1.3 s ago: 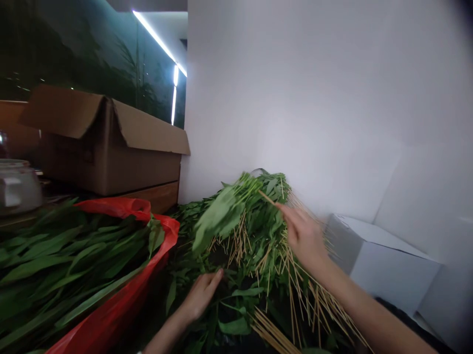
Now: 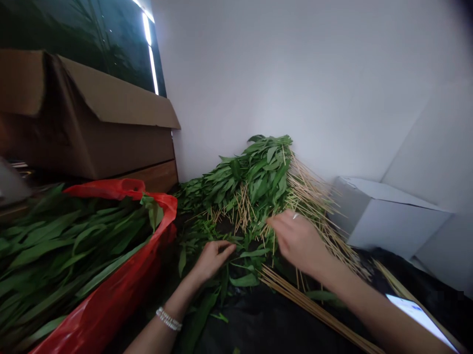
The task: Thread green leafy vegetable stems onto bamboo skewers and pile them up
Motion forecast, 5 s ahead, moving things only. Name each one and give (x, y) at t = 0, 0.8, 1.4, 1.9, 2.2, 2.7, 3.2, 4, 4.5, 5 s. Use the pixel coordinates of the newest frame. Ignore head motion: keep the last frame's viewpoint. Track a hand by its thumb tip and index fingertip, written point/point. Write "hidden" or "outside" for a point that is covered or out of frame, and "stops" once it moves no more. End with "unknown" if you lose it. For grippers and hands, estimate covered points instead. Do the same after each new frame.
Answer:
green stem with long leaf: hidden hidden hidden (228, 264) (228, 261) (223, 256) (234, 272) (221, 250) (232, 269) (231, 273)
left hand: (235, 246)/(237, 250) (235, 260)/(228, 260) (222, 265)/(226, 266) (228, 250)/(234, 250) (236, 246)/(233, 239) (228, 235)/(231, 231) (243, 250)/(245, 247) (227, 237)/(229, 229) (246, 252)/(243, 250) (249, 257)/(245, 254)
right hand: (281, 227)/(269, 223) (281, 267)/(279, 274) (271, 271)/(265, 269) (271, 271)/(262, 263) (273, 270)/(264, 255) (275, 272)/(262, 254) (272, 274)/(260, 258) (273, 271)/(263, 253) (274, 274)/(263, 259) (272, 278)/(260, 262)

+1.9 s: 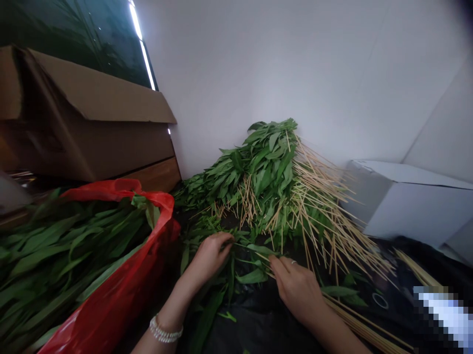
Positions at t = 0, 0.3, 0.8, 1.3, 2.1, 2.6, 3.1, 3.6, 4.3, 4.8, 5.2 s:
green stem with long leaf: (232, 262) (232, 259) (225, 255) (238, 271) (221, 248) (236, 267) (235, 272) (235, 275) (232, 276) (237, 281) (251, 293)
left hand: (231, 247)/(238, 246) (239, 243)/(235, 235) (229, 232)/(232, 228) (246, 247)/(248, 243) (228, 235)/(229, 225) (250, 249)/(248, 246) (254, 254)/(249, 251) (253, 256)/(251, 254) (248, 252)/(248, 249) (250, 254)/(249, 252) (259, 263)/(257, 262)
right hand: (278, 268)/(268, 260) (281, 267)/(270, 251) (282, 269)/(267, 251) (280, 272)/(266, 254) (280, 268)/(269, 249) (282, 271)/(269, 255) (280, 275)/(266, 258) (281, 277)/(266, 260) (279, 276)/(265, 264) (279, 279)/(264, 265) (275, 277)/(262, 267)

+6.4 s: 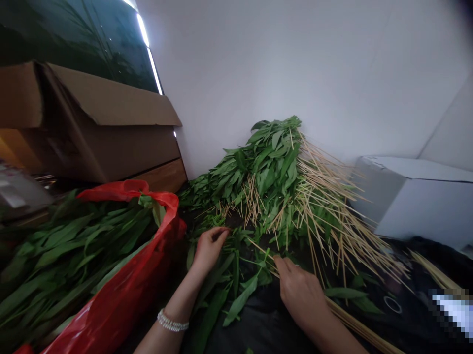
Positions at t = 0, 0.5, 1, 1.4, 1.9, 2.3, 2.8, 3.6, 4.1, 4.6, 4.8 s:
thin green leafy stem: hidden hidden (234, 238) (236, 238) (239, 247) (238, 237) (240, 237) (240, 237) (243, 240) (248, 245) (254, 251)
left hand: (229, 232)/(231, 231) (228, 251)/(230, 249) (236, 238)/(239, 232) (237, 236)/(242, 229) (244, 255)/(249, 234) (239, 239)/(241, 234) (244, 241)/(243, 236) (244, 242)/(244, 236) (245, 245)/(245, 234) (251, 251)/(253, 250) (256, 256)/(258, 259)
right hand: (289, 273)/(275, 260) (286, 274)/(274, 262) (282, 274)/(269, 261) (282, 274)/(269, 261) (285, 274)/(271, 260) (282, 274)/(268, 261) (283, 275)/(268, 260) (281, 273)/(268, 260) (282, 277)/(266, 262) stops

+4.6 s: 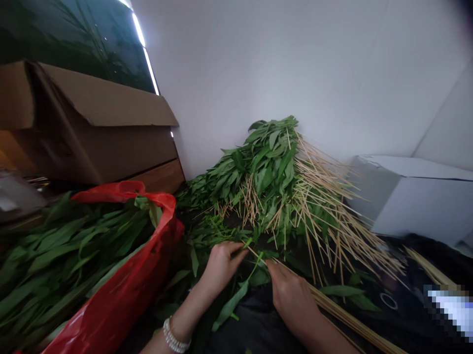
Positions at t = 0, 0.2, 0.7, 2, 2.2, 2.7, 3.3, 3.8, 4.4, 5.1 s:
thin green leafy stem: (246, 245) (252, 251) (251, 265) stops
green stem with broad leaves: hidden hidden hidden (227, 277) (231, 278) (227, 265) (229, 268) (229, 269) (232, 273) (232, 275)
left hand: (249, 252)/(251, 250) (254, 256)/(256, 259) unknown
right hand: (279, 278)/(264, 263) (278, 277)/(263, 261) (276, 275)/(268, 272) (275, 273)/(271, 280) (275, 274)/(270, 280) (276, 270)/(270, 271) stops

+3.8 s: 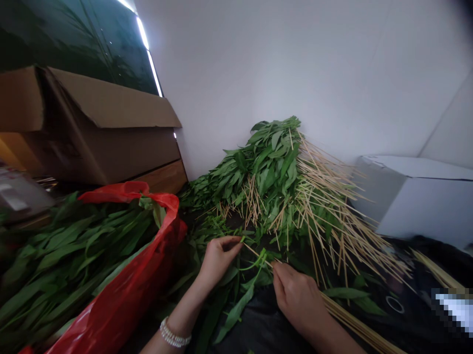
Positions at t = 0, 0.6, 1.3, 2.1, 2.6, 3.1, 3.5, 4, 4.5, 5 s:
green stem with broad leaves: (232, 269) (234, 273) (234, 275) (231, 278) stops
short green stem: hidden hidden hidden hidden hidden (221, 224) (229, 238) (237, 239) (235, 236) (236, 236)
left hand: (243, 245)/(245, 240) (243, 247)/(247, 242) (246, 250)/(249, 253) (232, 242)/(235, 233) (228, 248)/(232, 236) (222, 228)/(222, 218) (232, 245)/(234, 220) (240, 243)/(240, 238) (240, 241)/(240, 235) (237, 239)/(240, 228)
right hand: (278, 273)/(270, 269) (279, 274)/(270, 271) (278, 276)/(269, 272) (277, 275)/(274, 281) (277, 275)/(272, 280) (277, 273)/(274, 281) (278, 274)/(274, 281) (277, 273)/(270, 276) (277, 273)/(270, 273) (278, 272)/(270, 271)

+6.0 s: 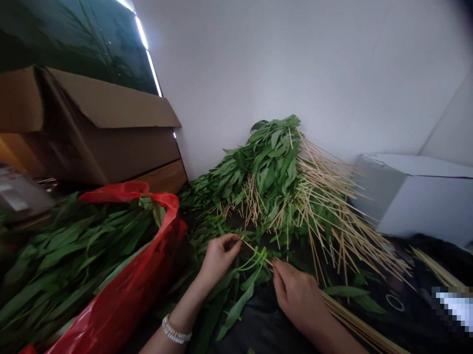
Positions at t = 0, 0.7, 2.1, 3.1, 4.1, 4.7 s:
bamboo skewer: (271, 264) (272, 266) (268, 269) (265, 273) (269, 268) (270, 268)
green stem with long leaf: (249, 290) (250, 291) (247, 296) (246, 304) (247, 298) (247, 298)
thin green leafy stem: (253, 265) (253, 266) (250, 272) (248, 276) (251, 271) hidden
green stem with broad leaves: (231, 274) (232, 276) (230, 282) (225, 288) (229, 283) (229, 284)
short green stem: (241, 240) (244, 244) (249, 260) (247, 263) (249, 258) (250, 256)
green stem with narrow leaf: hidden hidden hidden (225, 234) (216, 266) (240, 258)
left hand: (241, 242)/(243, 241) (243, 246)/(247, 244) (238, 239)/(243, 233) (226, 239)/(229, 223) (228, 230)/(229, 227) (227, 229)/(227, 225)
right hand: (279, 271)/(270, 270) (279, 272)/(271, 272) (276, 275)/(272, 281) (274, 280)/(270, 287) (277, 275)/(273, 281) (277, 274)/(272, 280)

